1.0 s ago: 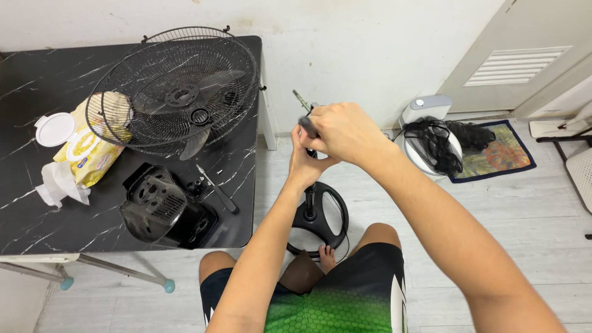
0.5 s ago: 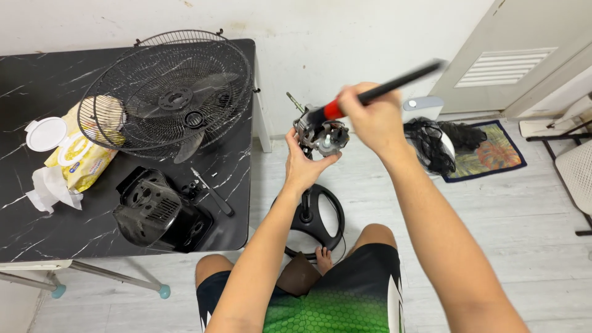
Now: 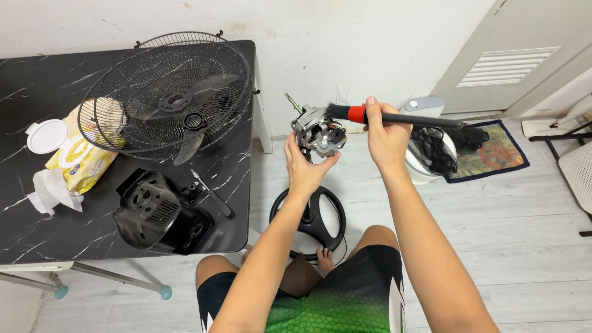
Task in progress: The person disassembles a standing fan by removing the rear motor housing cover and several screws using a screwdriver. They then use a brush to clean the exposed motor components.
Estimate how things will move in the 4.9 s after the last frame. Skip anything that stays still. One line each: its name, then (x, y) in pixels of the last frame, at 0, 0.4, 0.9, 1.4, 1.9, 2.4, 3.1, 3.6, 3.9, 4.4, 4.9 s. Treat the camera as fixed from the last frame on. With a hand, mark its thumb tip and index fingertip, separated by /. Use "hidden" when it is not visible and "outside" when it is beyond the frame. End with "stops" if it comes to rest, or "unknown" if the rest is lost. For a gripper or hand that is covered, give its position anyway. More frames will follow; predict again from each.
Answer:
black brush with red collar: (393, 117) (393, 135) (385, 170) (380, 194) (384, 189) (413, 181) (389, 174) (412, 156) (406, 152) (388, 183) (358, 215)
standing fan with exposed motor: (318, 135) (319, 131) (330, 133) (326, 142) (325, 148) (329, 153) (327, 153) (329, 152) (327, 150) stops
left hand: (341, 153)/(292, 126) (338, 153)/(304, 134) (337, 160)/(317, 132) (313, 175)/(323, 147) (305, 104)/(306, 90) (334, 117)/(337, 114) (331, 118)/(336, 115) stops
right hand: (372, 98)/(364, 108) (374, 114)/(362, 116) (380, 150)/(371, 140) (365, 168)/(357, 158) (353, 166)/(360, 154) (367, 161)/(372, 150) (353, 168)/(352, 155) (372, 137)/(372, 121) (366, 152)/(360, 143) (349, 175)/(346, 167) (330, 194)/(332, 182)

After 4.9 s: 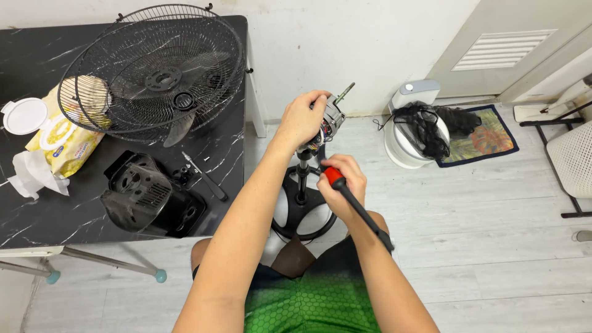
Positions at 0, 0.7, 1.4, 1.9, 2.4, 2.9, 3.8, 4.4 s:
black brush with red collar: (352, 199) (346, 207) (385, 184) (381, 182) (389, 181) (378, 185) (367, 160) (341, 195)
left hand: (322, 99)/(326, 97) (321, 99)/(325, 96) (324, 97)/(314, 80) (350, 132)/(305, 109) (343, 133)/(313, 112) (333, 145)/(327, 106) (352, 109)/(343, 104) (359, 100)/(352, 75)
right hand: (323, 178)/(326, 166) (319, 185)/(317, 168) (359, 155)/(367, 147) (346, 162)/(347, 153) (355, 159)/(357, 152) (345, 170)/(351, 159) (338, 156)/(340, 140) (323, 175)/(328, 155)

